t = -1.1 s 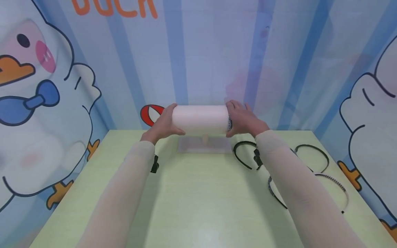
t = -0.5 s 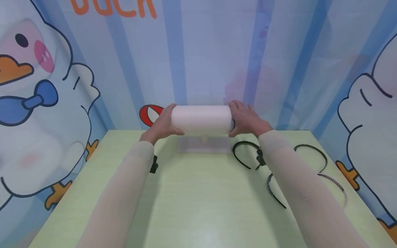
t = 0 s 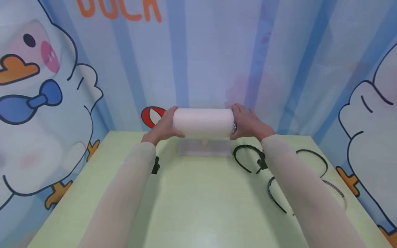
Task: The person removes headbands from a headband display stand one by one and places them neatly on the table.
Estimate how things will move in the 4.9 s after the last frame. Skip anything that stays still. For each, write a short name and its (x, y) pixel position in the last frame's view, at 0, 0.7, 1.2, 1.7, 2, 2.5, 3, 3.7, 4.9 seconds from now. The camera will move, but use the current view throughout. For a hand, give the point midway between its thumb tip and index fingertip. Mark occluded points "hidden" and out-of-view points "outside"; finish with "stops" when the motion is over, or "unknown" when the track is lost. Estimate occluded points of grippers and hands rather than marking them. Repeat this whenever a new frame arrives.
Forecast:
black-and-white patterned headband: (235, 127) (241, 126) (245, 126) (247, 131) (248, 134) (248, 137) (246, 149) (242, 167) (240, 183)
right hand: (227, 123) (233, 123) (237, 124) (240, 127) (241, 127) (242, 130) (243, 145) (238, 167) (237, 167)

